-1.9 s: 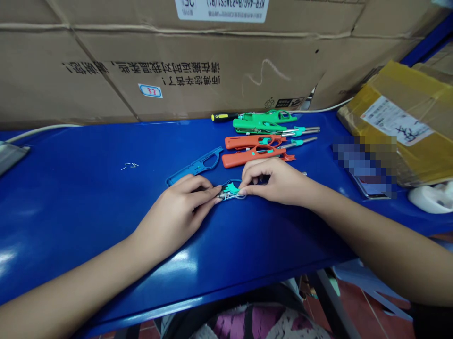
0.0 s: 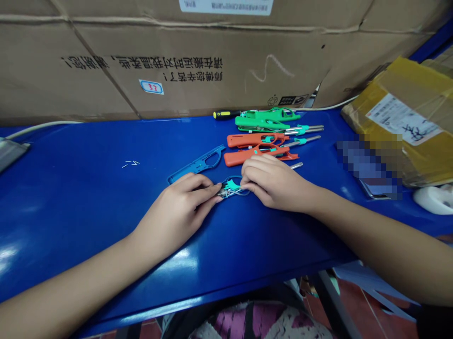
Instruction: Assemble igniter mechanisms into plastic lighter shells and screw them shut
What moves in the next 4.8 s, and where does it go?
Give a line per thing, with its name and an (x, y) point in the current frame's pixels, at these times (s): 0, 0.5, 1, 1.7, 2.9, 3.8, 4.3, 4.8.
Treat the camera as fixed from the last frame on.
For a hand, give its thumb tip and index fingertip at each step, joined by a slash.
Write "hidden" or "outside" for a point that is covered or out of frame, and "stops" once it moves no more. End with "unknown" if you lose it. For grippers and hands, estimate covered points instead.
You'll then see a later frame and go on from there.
open blue lighter with igniter mechanism: (234, 187) (234, 187) (236, 188) (239, 193) stops
left hand: (222, 199)/(227, 190) (222, 199)/(227, 189) (222, 202)/(227, 190) (225, 206)/(231, 193) (226, 207)/(232, 195) stops
right hand: (245, 184)/(247, 190) (245, 183)/(247, 189) (248, 178)/(252, 183) (248, 194)/(250, 197) (259, 194)/(258, 199) (256, 198)/(256, 197) (256, 199)/(258, 202) (243, 195)/(246, 193)

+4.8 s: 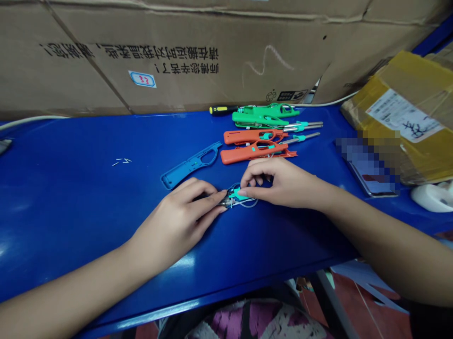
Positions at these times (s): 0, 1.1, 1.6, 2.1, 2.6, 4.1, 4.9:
left hand: (224, 209)/(232, 197) (225, 207)/(232, 194) (223, 207)/(232, 194) (222, 206)/(232, 194) (224, 207)/(234, 195) (217, 205)/(222, 192) (211, 204)/(218, 193)
right hand: (240, 195)/(244, 192) (237, 185)/(250, 194) (235, 190)/(242, 194) (238, 194)/(242, 196) (237, 192)/(243, 197) (247, 190)/(249, 190) (250, 189)/(251, 188)

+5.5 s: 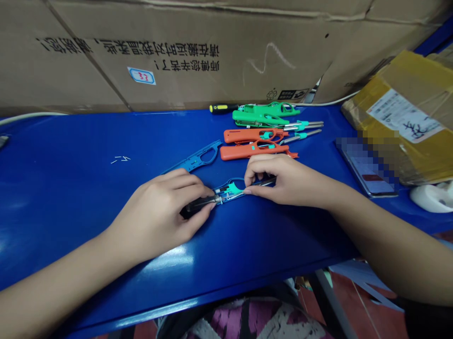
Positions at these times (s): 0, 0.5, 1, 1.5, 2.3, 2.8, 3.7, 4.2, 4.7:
open blue lighter with igniter mechanism: (232, 190) (232, 190) (232, 193) (231, 193) (228, 192) (230, 193) (225, 194) (223, 195) (224, 191)
right hand: (246, 192)/(250, 190) (242, 190)/(239, 185) (231, 200)/(225, 194) (227, 197)/(228, 201) (227, 194)/(234, 206) (230, 198)/(230, 197) (226, 194)/(224, 195) (226, 197)/(227, 197) (224, 191)/(226, 191)

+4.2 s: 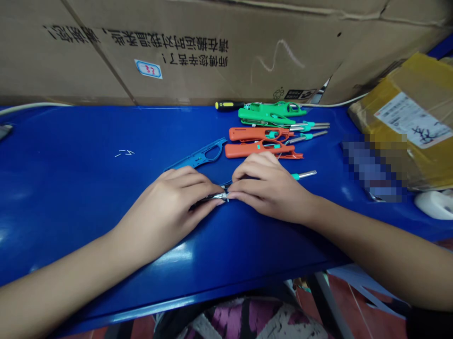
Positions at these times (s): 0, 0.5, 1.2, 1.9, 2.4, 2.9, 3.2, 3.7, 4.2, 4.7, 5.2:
open blue lighter with igniter mechanism: (229, 192) (229, 188) (233, 186) (235, 185) stops
left hand: (222, 204)/(225, 196) (221, 197)/(223, 189) (219, 193)/(222, 188) (218, 194)/(221, 187) (221, 194)/(227, 186) (221, 196)/(227, 187) (221, 194)/(226, 185) (221, 194)/(226, 185) (223, 195)/(226, 184) (219, 192)/(222, 186) (220, 195)/(222, 189)
right hand: (232, 195)/(232, 195) (230, 189)/(231, 189) (234, 181)/(235, 187) (243, 184)/(244, 189) (245, 184)/(245, 190) (242, 184)/(244, 189) (242, 182)/(244, 188) (241, 182)/(241, 184) (241, 182)/(241, 187) (244, 180)/(240, 179) (229, 194)/(226, 187)

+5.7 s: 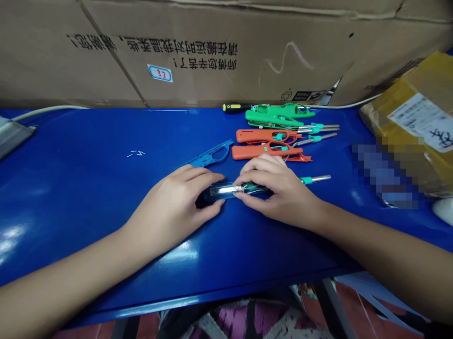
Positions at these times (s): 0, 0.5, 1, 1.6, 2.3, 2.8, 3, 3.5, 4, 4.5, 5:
left hand: (221, 201)/(226, 181) (225, 202)/(232, 186) (227, 205)/(232, 191) (225, 207)/(230, 192) (227, 206)/(230, 197) (227, 206)/(231, 197) (228, 205)/(230, 197) (218, 197)/(222, 193) (214, 202)/(217, 205) (226, 196)/(225, 189) (224, 195)/(226, 192)
right hand: (238, 193)/(236, 190) (239, 196)/(234, 195) (238, 197)/(233, 192) (237, 197)/(238, 171) (248, 190)/(240, 178) (243, 190)/(243, 182) (246, 184)/(244, 180) (263, 188)/(261, 189) (260, 198)/(259, 206) (256, 198)/(256, 205) (254, 197)/(254, 200)

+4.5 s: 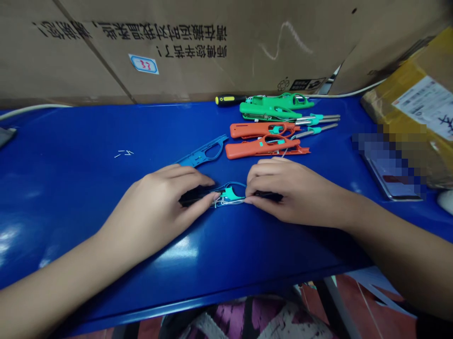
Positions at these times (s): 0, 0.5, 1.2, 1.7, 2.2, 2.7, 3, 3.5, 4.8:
left hand: (217, 197)/(217, 189) (216, 196)/(218, 192) (219, 191)/(226, 184) (224, 195)/(228, 182) (223, 198)/(230, 181) (222, 197)/(231, 180) (223, 197)/(230, 180) (221, 204)/(228, 201) (223, 200)/(223, 200)
right hand: (250, 198)/(251, 204) (248, 196)/(249, 200) (243, 194)/(248, 195) (241, 194)/(246, 195) (244, 194)/(244, 196) (249, 193)/(243, 191) (246, 193)/(247, 192) (243, 200)/(245, 193) (245, 195)/(240, 196)

